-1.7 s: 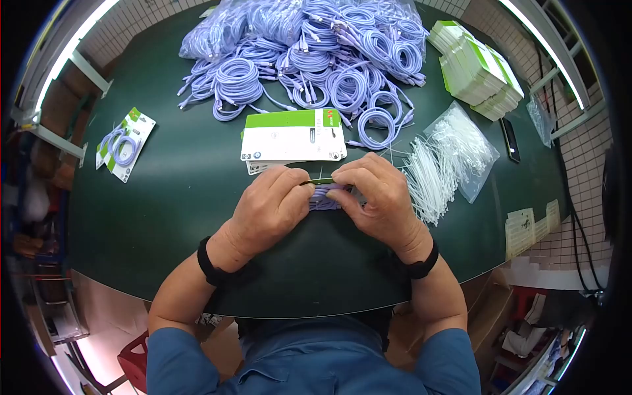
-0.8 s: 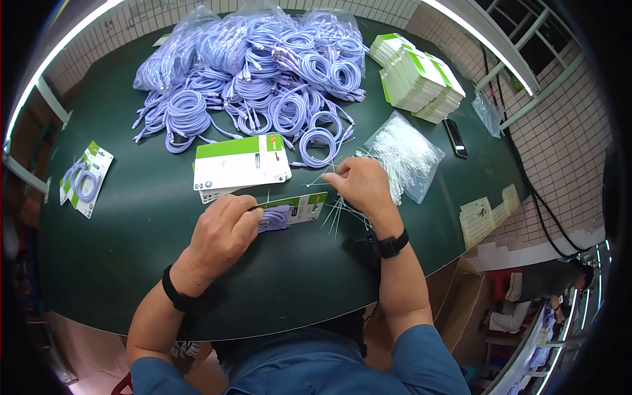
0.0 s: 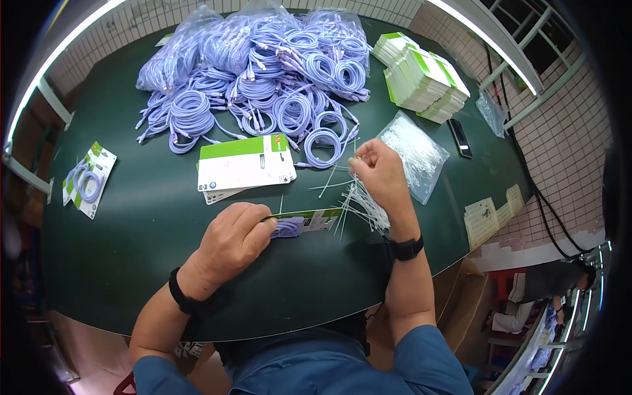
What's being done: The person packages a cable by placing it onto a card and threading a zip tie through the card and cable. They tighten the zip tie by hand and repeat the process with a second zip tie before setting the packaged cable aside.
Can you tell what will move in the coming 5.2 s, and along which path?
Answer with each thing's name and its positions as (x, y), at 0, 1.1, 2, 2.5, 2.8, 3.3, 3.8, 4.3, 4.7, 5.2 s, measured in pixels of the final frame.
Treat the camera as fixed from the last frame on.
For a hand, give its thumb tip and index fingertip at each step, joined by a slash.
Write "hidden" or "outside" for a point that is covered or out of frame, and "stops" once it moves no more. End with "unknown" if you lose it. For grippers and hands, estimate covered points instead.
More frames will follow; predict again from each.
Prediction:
green and white packaging card: (290, 221) (296, 232) (298, 230) (298, 230) (299, 230) (299, 229) (298, 229) (298, 230) (297, 236) (283, 233)
coiled lavender cable: (283, 229) (290, 237) (294, 235) (294, 235) (294, 235) (294, 235) (294, 236) (294, 236) (293, 242) (279, 237)
white zip tie: (355, 154) (311, 183) (293, 194) (291, 198) (291, 199) (289, 207) (289, 228) (291, 232) (288, 228) (278, 205)
left hand: (267, 231)/(270, 223) (274, 235)/(278, 231) (275, 237)/(280, 228) (274, 233)/(278, 230) (274, 233)/(278, 230) (274, 232)/(279, 228) (275, 233)/(279, 229) (276, 232)/(280, 230) (273, 235)/(279, 232) (268, 224)/(266, 214)
right hand: (351, 159)/(355, 161) (311, 179)/(305, 179) (294, 180)/(294, 182) (288, 190)/(289, 190) (286, 195)/(287, 194) (285, 203)/(285, 199) (289, 203)/(286, 209) (288, 212)/(285, 217) (284, 218)/(276, 217) (293, 202)/(289, 189)

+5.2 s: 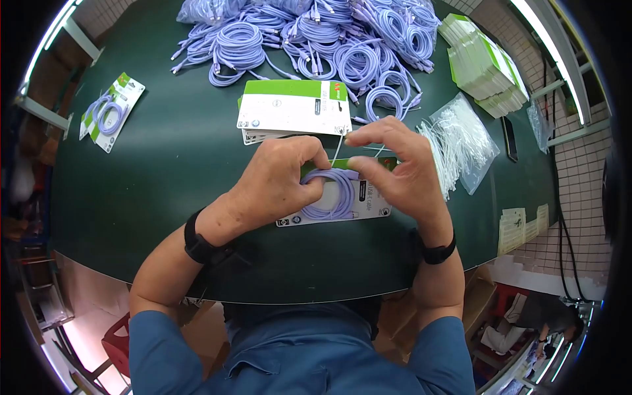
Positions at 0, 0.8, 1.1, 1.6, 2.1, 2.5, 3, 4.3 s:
white zip tie: (335, 158) (331, 163) (333, 164) (334, 163) (338, 180) (339, 199) (339, 175) (333, 186)
left hand: (318, 178)/(319, 165) (320, 181)/(320, 166) (318, 184)/(320, 170) (319, 183)/(324, 171) (316, 182)/(319, 168) (316, 181)/(335, 166) (314, 175)/(332, 160) (311, 175)/(327, 161)
right hand: (357, 157)/(356, 142) (334, 159)/(339, 154) (335, 157)/(340, 153) (336, 155)/(340, 149) (340, 175)/(327, 163) (341, 192)/(328, 181) (342, 188)/(337, 187) (336, 202)/(340, 194)

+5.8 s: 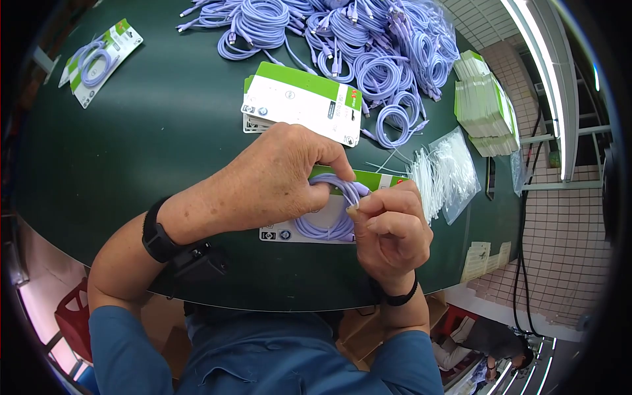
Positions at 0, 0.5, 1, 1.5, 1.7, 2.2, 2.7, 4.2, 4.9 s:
green and white packaging card: (332, 205) (331, 205) (332, 206) (346, 209) (358, 216) (361, 213) (363, 226) (362, 148) (359, 168)
coiled lavender cable: (324, 206) (323, 206) (321, 207) (334, 209) (341, 217) (344, 215) (345, 226) (346, 160) (348, 179)
white zip tie: (351, 197) (348, 196) (344, 191) (353, 188) (362, 194) (359, 191) (355, 204) (348, 135) (353, 156)
left hand: (319, 190)/(340, 178) (318, 189)/(342, 177) (316, 190)/(339, 177) (324, 187)/(347, 179) (325, 192)/(354, 186) (327, 191)/(355, 186) (334, 203)/(366, 196) (338, 150)/(345, 106) (338, 171)/(350, 133)
right hand: (349, 207)/(369, 221) (346, 207)/(368, 219) (344, 202)/(352, 206) (415, 174)/(428, 167) (400, 165)/(402, 150) (368, 201)/(346, 176) (346, 194)/(354, 182) (394, 164)/(431, 148) (370, 169)/(376, 158)

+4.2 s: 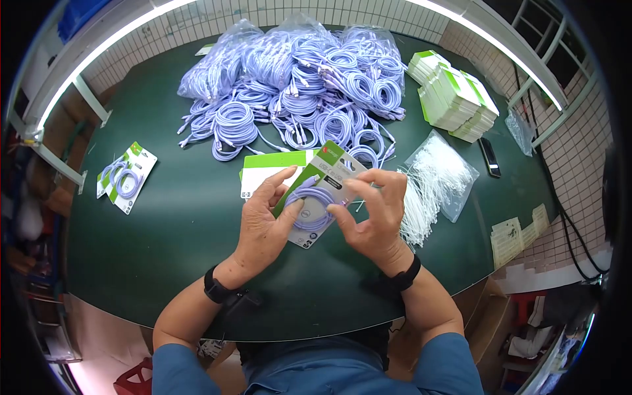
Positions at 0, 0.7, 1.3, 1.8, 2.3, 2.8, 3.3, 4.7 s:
green and white packaging card: (318, 196) (323, 210) (311, 226) (318, 210) (310, 207) (303, 196) (305, 196) (294, 186)
coiled lavender cable: (310, 208) (319, 221) (307, 228) (323, 214) (315, 211) (308, 204) (310, 205) hidden
white zip tie: (304, 191) (316, 203) (311, 212) hidden hidden hidden hidden hidden
white zip tie: hidden hidden hidden hidden (362, 202) (362, 202) (358, 198) (341, 236)
left hand: (301, 204)/(295, 173) (310, 218)/(308, 188) (301, 219)/(308, 199) (301, 198)/(289, 168) (305, 204)/(306, 191) (296, 197)/(296, 178) (299, 201)/(300, 179) (303, 213)/(289, 213)
right hand: (339, 198)/(353, 175) (336, 208)/(330, 198) (335, 209)/(334, 188) (328, 216)/(335, 199) (360, 194)/(357, 177) (363, 207)/(363, 196) (356, 198)/(361, 196) (344, 244)/(350, 241)

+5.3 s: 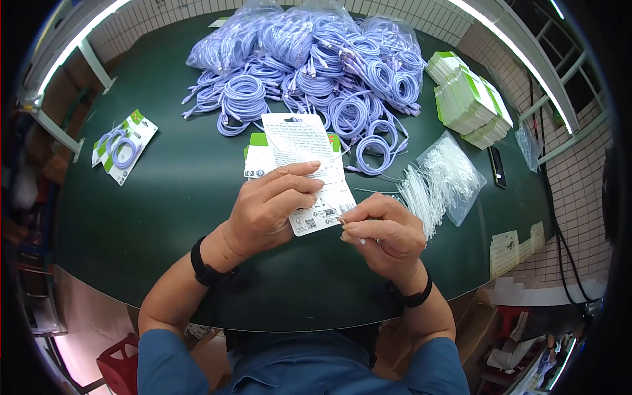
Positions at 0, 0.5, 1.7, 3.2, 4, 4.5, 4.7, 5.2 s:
green and white packaging card: (308, 176) (333, 232) (335, 222) (327, 222) stops
white zip tie: (345, 224) (373, 234) (343, 216) (340, 212) (336, 220) (337, 220) (338, 221) (343, 216)
left hand: (318, 207)/(304, 204) (335, 236)/(335, 231) (332, 215)/(336, 192) (327, 207)/(331, 190) (329, 208)/(330, 190) (328, 208)/(331, 191) (328, 209)/(329, 190) (331, 214)/(333, 192)
right hand: (342, 233)/(349, 228) (358, 240)/(362, 227) (343, 217)/(347, 219) (343, 206)/(350, 198) (348, 225)/(341, 216) (342, 216)/(343, 212) (344, 214)/(347, 212) (346, 209)/(346, 206)

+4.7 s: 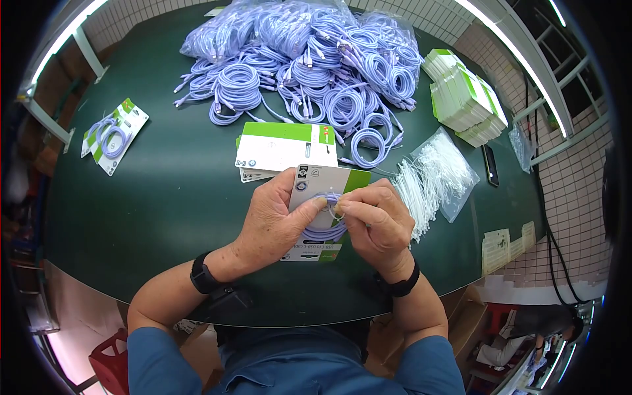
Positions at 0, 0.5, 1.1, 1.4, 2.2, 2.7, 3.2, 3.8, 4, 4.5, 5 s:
green and white packaging card: (322, 214) (324, 218) (325, 222) (324, 218) (337, 232) (339, 236) (310, 208) (339, 191) (337, 195) (336, 196) (332, 202)
coiled lavender cable: (323, 216) (324, 221) (326, 226) (326, 221) (335, 237) (337, 240) (313, 209) (340, 186) (337, 190) (336, 191) (331, 193)
white zip tie: (335, 213) (339, 208) (338, 210) (338, 208) (341, 226) (335, 224) (314, 183) (339, 161) (336, 166) (336, 169) (331, 171)
left hand: (323, 201)/(325, 182) (327, 206)/(329, 183) (328, 210)/(330, 186) (327, 207)/(329, 182) (331, 227)/(335, 204) (336, 232)/(338, 206) (314, 184)/(306, 161) (324, 219)/(341, 195) (329, 224)/(339, 207) (334, 222)/(338, 210) (334, 226)/(337, 213)
right hand: (340, 206)/(344, 204) (342, 201)/(343, 198) (344, 204)/(342, 196) (352, 202)/(353, 191) (351, 206)/(345, 205) (341, 185)/(352, 186) (366, 172)/(357, 162) (357, 177)/(342, 165) (351, 180)/(338, 175) (345, 178)/(339, 172) (349, 179)/(335, 176)

